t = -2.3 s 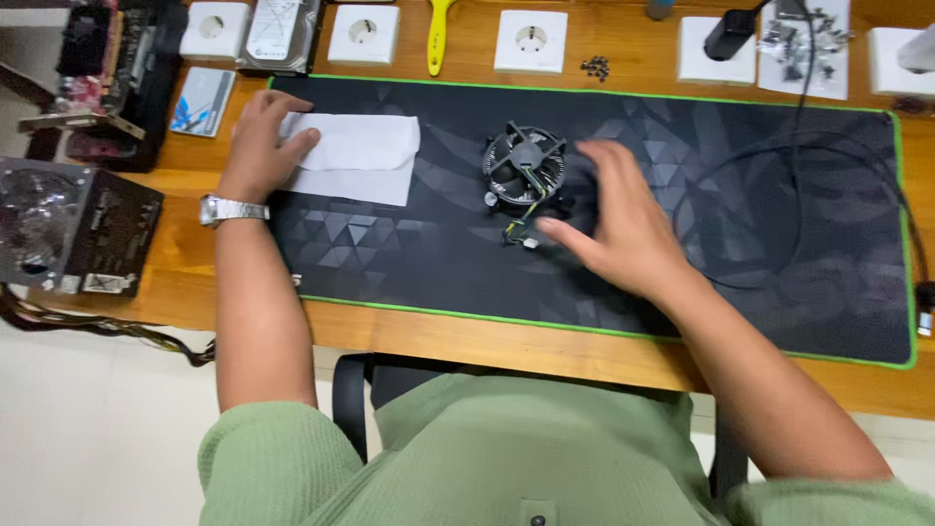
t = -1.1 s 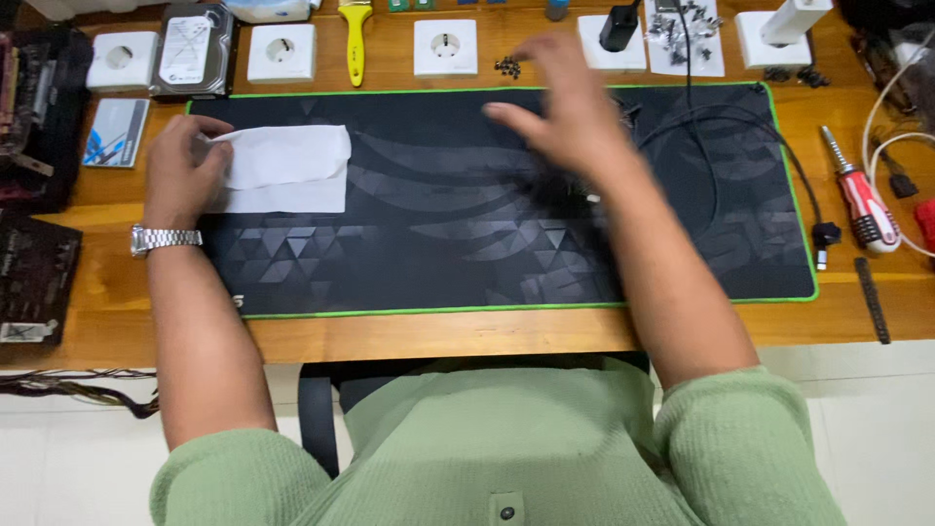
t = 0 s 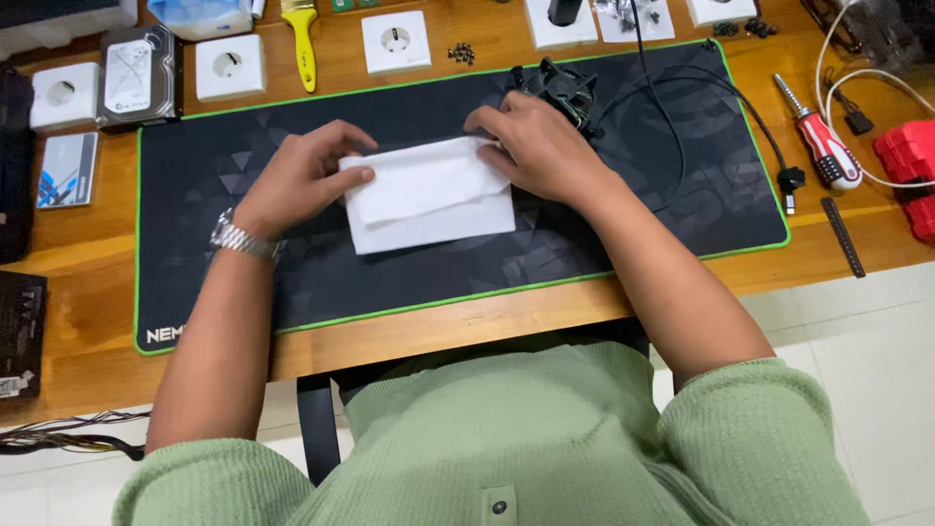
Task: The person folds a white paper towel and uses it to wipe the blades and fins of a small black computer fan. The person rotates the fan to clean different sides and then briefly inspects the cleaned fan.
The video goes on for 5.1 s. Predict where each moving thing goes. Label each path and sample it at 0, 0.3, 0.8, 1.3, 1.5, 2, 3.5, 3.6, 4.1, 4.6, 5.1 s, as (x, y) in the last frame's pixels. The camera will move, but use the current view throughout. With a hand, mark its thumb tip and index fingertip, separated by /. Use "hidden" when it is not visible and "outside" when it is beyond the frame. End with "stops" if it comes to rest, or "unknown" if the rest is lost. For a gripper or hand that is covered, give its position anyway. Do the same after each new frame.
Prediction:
white paper towel: (430, 194) (430, 182) (430, 181) (403, 54) (384, 43) (424, 189) (427, 186) (427, 189) (431, 196) (434, 195) (417, 137)
left hand: (367, 172)/(371, 146) (370, 170)/(371, 139) (374, 187)/(368, 185) outside/(267, 12) (247, 4)/(239, 0) (350, 131)/(345, 138) (355, 211)/(357, 203) (359, 216)/(363, 208) (362, 171)/(355, 180) (373, 181)/(370, 169) (346, 124)/(347, 131)
right hand: (487, 152)/(476, 126) (494, 143)/(481, 119) (487, 170)/(503, 176) outside outside (489, 112)/(495, 114) (496, 194)/(504, 191) (499, 199)/(506, 194) (486, 149)/(499, 151) (477, 173)/(478, 151) (486, 114)/(489, 119)

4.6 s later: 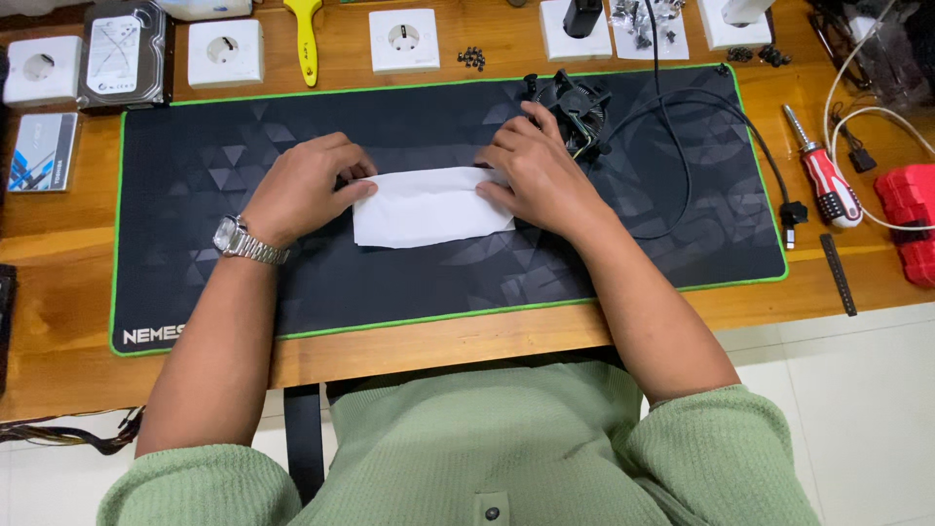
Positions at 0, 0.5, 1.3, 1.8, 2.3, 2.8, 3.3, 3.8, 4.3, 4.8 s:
white paper towel: (434, 206) (424, 152) (424, 170) (427, 164) (428, 163) (433, 168) (420, 185) (429, 159) (436, 181) (425, 178)
left hand: (372, 188)/(369, 174) (350, 133)/(350, 141) (357, 201)/(354, 193) (409, 214)/(403, 200) (412, 186)/(408, 187) (389, 163)/(397, 165) (382, 160)/(386, 153) (378, 154)/(397, 154) (436, 182)/(431, 161) (420, 167)/(418, 162)
right hand: (481, 186)/(482, 164) (498, 134)/(501, 140) (500, 192)/(504, 182) (462, 206)/(468, 200) (455, 197)/(461, 190) (453, 196)/(466, 160) (402, 254)/(434, 184) (468, 169)/(465, 163) (466, 168)/(465, 167) (457, 185)/(476, 167)

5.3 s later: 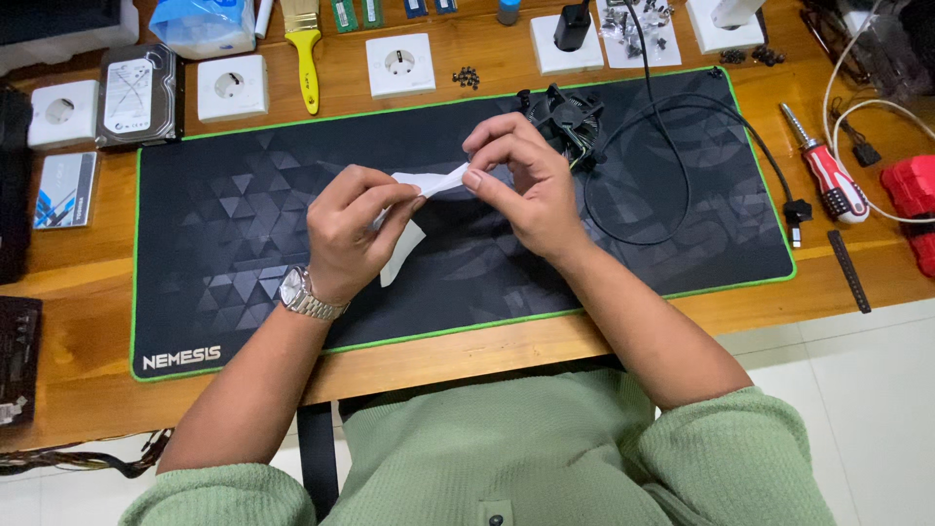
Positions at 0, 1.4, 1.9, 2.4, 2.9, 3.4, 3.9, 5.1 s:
white paper towel: (421, 190) (447, 211) (440, 203) (446, 218) (443, 224) (434, 209) (430, 213) (425, 209)
left hand: (417, 193)/(416, 193) (432, 191)/(430, 163) (406, 179)/(404, 166) (397, 199)/(387, 181) (404, 250)/(418, 239) (426, 244)/(433, 238) (405, 229)/(396, 233) (417, 235)/(404, 210)
right hand: (467, 171)/(470, 173) (457, 188)/(457, 169) (467, 163)/(463, 144) (467, 207)/(473, 161) (474, 229)/(454, 224) (462, 246)/(456, 205) (454, 214)/(454, 204) (435, 189)/(444, 155)

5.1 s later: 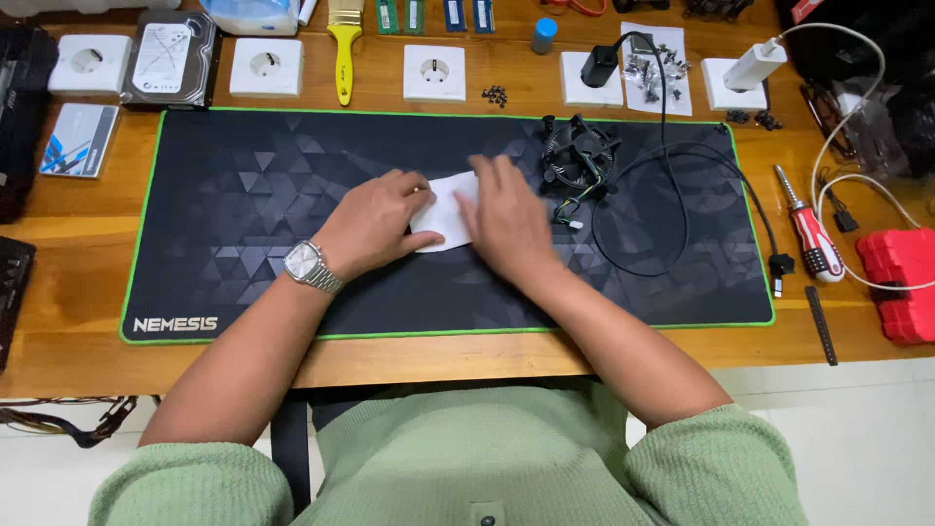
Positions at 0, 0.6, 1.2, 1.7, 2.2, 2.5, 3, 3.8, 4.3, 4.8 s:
left hand: (433, 234)/(423, 209) (420, 256)/(398, 184) (439, 268)/(426, 237) (424, 227)/(422, 227) (418, 223)/(415, 219) (414, 222)/(411, 218) (425, 236)/(414, 222) (421, 208)/(420, 202) (427, 210)/(434, 211) (424, 228)/(434, 207)
right hand: (458, 192)/(472, 162) (439, 241)/(466, 181) (470, 239)/(477, 235) (472, 224)/(471, 222) (474, 209)/(468, 206) (475, 213)/(473, 208) (469, 234)/(473, 221) (475, 202)/(477, 197) (475, 203)/(483, 189) (436, 249)/(479, 185)

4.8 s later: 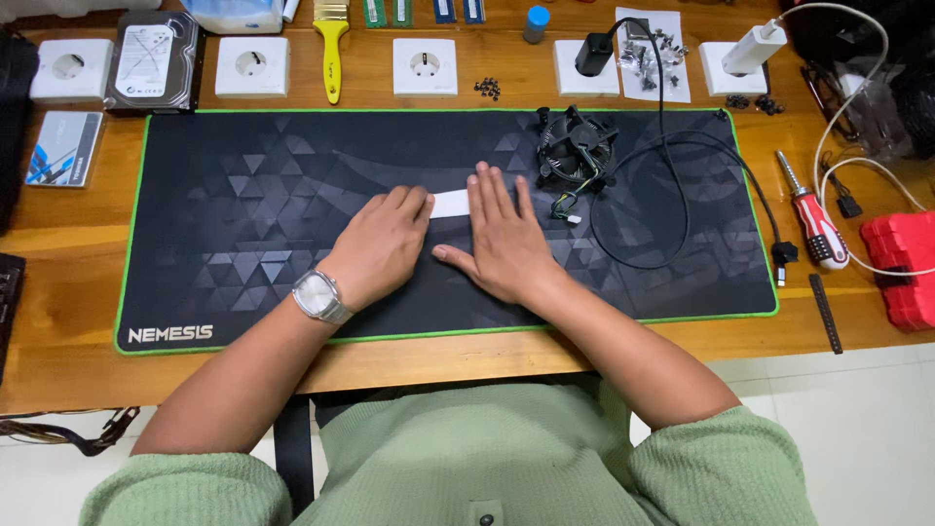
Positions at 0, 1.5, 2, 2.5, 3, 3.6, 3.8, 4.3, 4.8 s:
white paper towel: (451, 203) (431, 195) (459, 189) (455, 200) (453, 208) (448, 216) (454, 208) (436, 189) (454, 172)
left hand: (417, 229)/(426, 207) (430, 177)/(423, 169) (461, 228)/(468, 220) (435, 181)/(441, 172) (441, 185)/(440, 181) (445, 185)/(433, 183) (458, 202)/(448, 188) (437, 184)/(425, 183) (450, 199)/(445, 171)
right hand: (430, 250)/(472, 183) (445, 199)/(443, 196) (467, 187)/(450, 175) (453, 197)/(469, 131) (463, 180)/(456, 176) (449, 195)/(453, 187) (458, 184)/(460, 178) (444, 203)/(441, 182) (464, 185)/(464, 172)

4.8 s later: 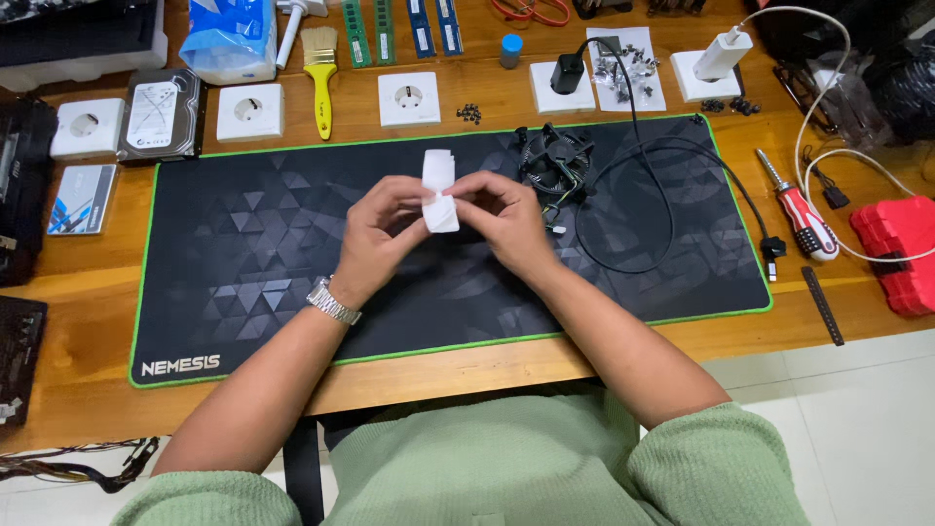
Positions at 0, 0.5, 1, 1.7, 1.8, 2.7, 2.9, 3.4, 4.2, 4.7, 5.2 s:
white paper towel: (438, 193) (436, 186) (430, 188) (433, 192) (433, 193) (443, 216) (436, 220) (443, 211) (615, 128) (625, 130) (553, 176)
small black computer fan: (554, 164) (554, 164) (554, 164) (554, 164) (554, 164) (554, 164) (554, 164) (554, 164) (560, 161) (562, 162) (488, 237)
left hand: (435, 219)/(429, 193) (432, 203)/(434, 204) (425, 200)/(425, 209) (429, 204)/(423, 212) (428, 205)/(421, 214) (432, 207)/(430, 204) (430, 207)/(426, 205) (430, 209)/(423, 209) (537, 204)/(542, 118) (559, 204)/(555, 129) (486, 284)/(478, 205)
right hand: (448, 204)/(447, 192) (443, 208)/(447, 202) (439, 219)/(439, 202) (438, 219)/(445, 213) (433, 224)/(444, 214) (436, 221)/(440, 209) (442, 218)/(444, 213) (437, 224)/(434, 219) (603, 135)/(604, 127) (620, 136)/(617, 118) (540, 188)/(536, 174)

